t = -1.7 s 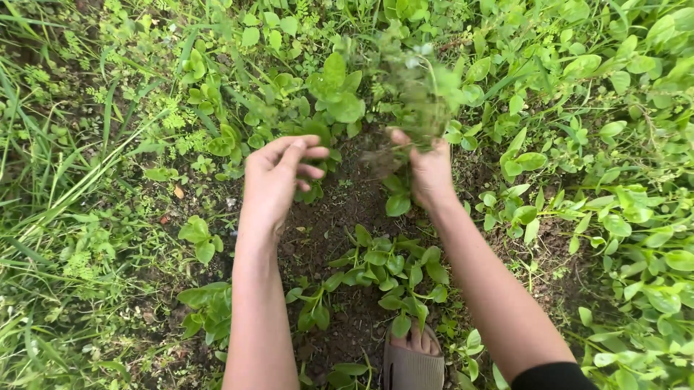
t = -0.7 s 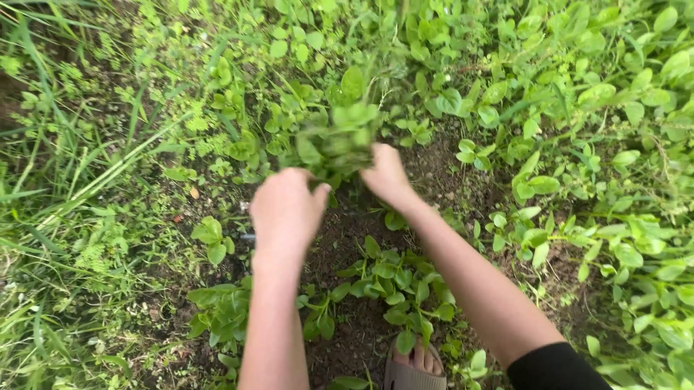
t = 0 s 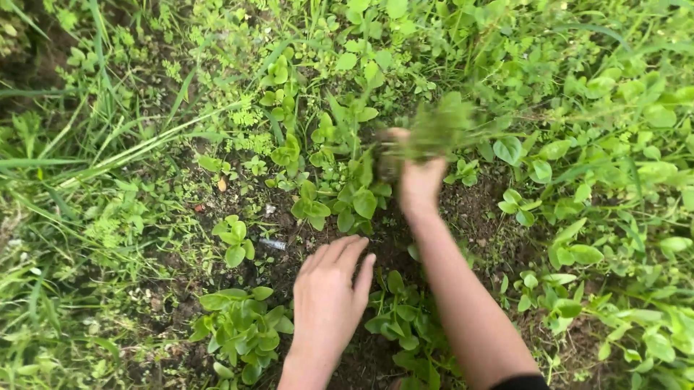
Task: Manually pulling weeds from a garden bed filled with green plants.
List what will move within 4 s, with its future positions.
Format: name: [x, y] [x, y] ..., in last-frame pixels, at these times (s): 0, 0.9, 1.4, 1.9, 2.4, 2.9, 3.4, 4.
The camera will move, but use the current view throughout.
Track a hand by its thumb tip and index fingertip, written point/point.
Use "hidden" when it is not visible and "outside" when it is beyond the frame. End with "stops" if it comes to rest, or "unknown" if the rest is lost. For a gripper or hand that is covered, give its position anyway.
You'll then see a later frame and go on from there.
bunch of long weeds with white flowers: [428, 135] [406, 164] [399, 175] [383, 172] [484, 172] [492, 176] [407, 167] [432, 182]
left hand: [372, 255]/[366, 238] [356, 246]/[359, 231] [351, 255]/[353, 241] [349, 253]/[349, 241] [317, 237]/[328, 228] [290, 188]/[288, 178] [338, 197]/[339, 191] [344, 173]/[345, 166]
right hand: [385, 150]/[389, 144] [377, 204]/[371, 186] [369, 201]/[385, 201] [343, 216]/[351, 209] [425, 188]/[429, 180] [463, 186]/[455, 181] [383, 198]/[398, 181] [396, 200]/[399, 173]

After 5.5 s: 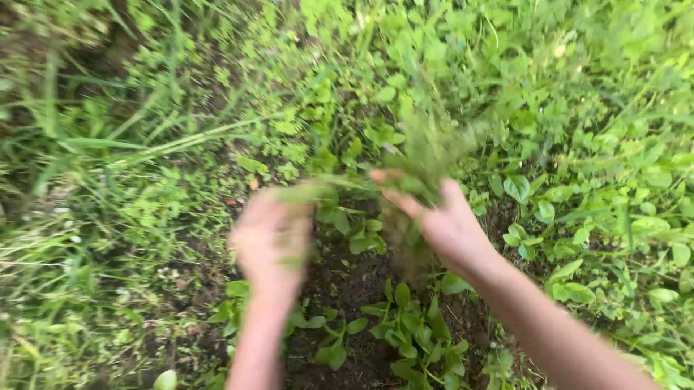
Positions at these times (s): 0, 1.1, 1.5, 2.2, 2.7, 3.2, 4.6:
bunch of long weeds with white flowers: [418, 173] [99, 149] stops
small feathery weed sprig: hidden [266, 125] [273, 122] [279, 133] [112, 109] hidden hidden
bunch of leafy weeds: hidden hidden hidden hidden hidden [375, 136] [444, 106]
left hand: [295, 205]/[300, 208] [185, 98]/[178, 88] [295, 152]/[282, 135] [289, 143]/[285, 139] [142, 131]/[145, 135] [302, 146]/[297, 131] [309, 146]/[299, 122]
right hand: [372, 190]/[365, 168] [334, 172]/[336, 156] [338, 176]/[339, 172] [346, 129]/[352, 136] [391, 147]/[384, 156] [368, 157]/[365, 151] [427, 122]/[431, 119]

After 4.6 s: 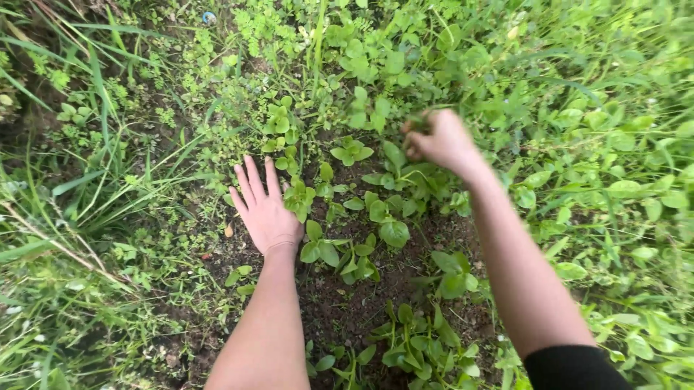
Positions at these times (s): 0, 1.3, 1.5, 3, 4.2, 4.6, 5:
bunch of leafy weeds: [418, 122] [417, 113] [427, 103] [431, 85] [376, 115] [21, 158] hidden
left hand: [284, 184]/[267, 160] [291, 182]/[272, 159] [290, 183]/[271, 160] [289, 181]/[271, 159] [285, 183]/[268, 163] [286, 196]/[273, 175] [288, 182]/[270, 162]
right hand: [403, 142]/[406, 137] [410, 133]/[411, 127] [397, 120]/[407, 117] [387, 97]/[396, 107] [370, 120]/[367, 126] [171, 147]/[183, 112] [328, 95]/[332, 91]

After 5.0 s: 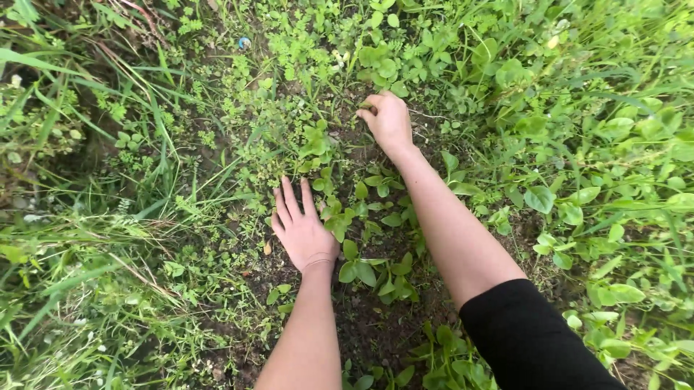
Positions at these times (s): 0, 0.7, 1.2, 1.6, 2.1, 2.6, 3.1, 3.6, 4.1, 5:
clump of small weeds with pale flowers: [342, 67] [342, 67] [337, 69] [330, 72] [329, 77] [275, 122] [120, 102] hidden hidden hidden
right hand: [360, 114]/[363, 109] [353, 104]/[357, 102] [324, 102]/[335, 83] [322, 97]/[332, 82] [331, 75]/[324, 76] [291, 129]/[299, 126] [219, 101]/[203, 64] [272, 147]/[281, 152] [319, 95]/[330, 111] [336, 162]/[339, 157]

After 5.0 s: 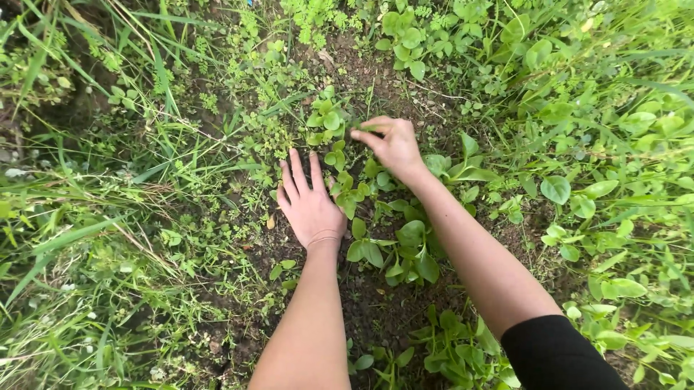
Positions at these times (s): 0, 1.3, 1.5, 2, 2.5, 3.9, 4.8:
small tuft of thin weeds: [367, 130] [424, 118] [397, 122] [387, 116] hidden hidden hidden
left hand: [330, 178]/[313, 154] [331, 179]/[312, 154] [331, 180]/[312, 155] [330, 183]/[311, 154] [333, 202]/[312, 159] [326, 187]/[315, 169] [327, 203]/[312, 157]
right hand: [353, 137]/[356, 132] [423, 111]/[423, 114] [404, 123]/[392, 118] [386, 111]/[383, 123] [287, 138]/[284, 132] [233, 175]/[224, 148] [354, 217]/[307, 196]

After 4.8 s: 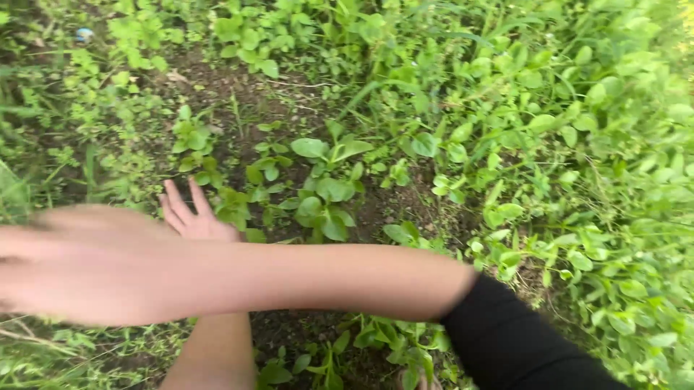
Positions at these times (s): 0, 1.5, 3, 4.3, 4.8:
handful of weeds and grass blades: hidden [358, 167] [381, 143] [398, 118] [373, 109]
left hand: [220, 220]/[187, 179] [215, 197]/[193, 180] stops
right hand: [230, 225]/[173, 220] [355, 181]/[353, 169] [362, 160]/[379, 142] [384, 141]/[380, 136] [378, 123]/[369, 118]

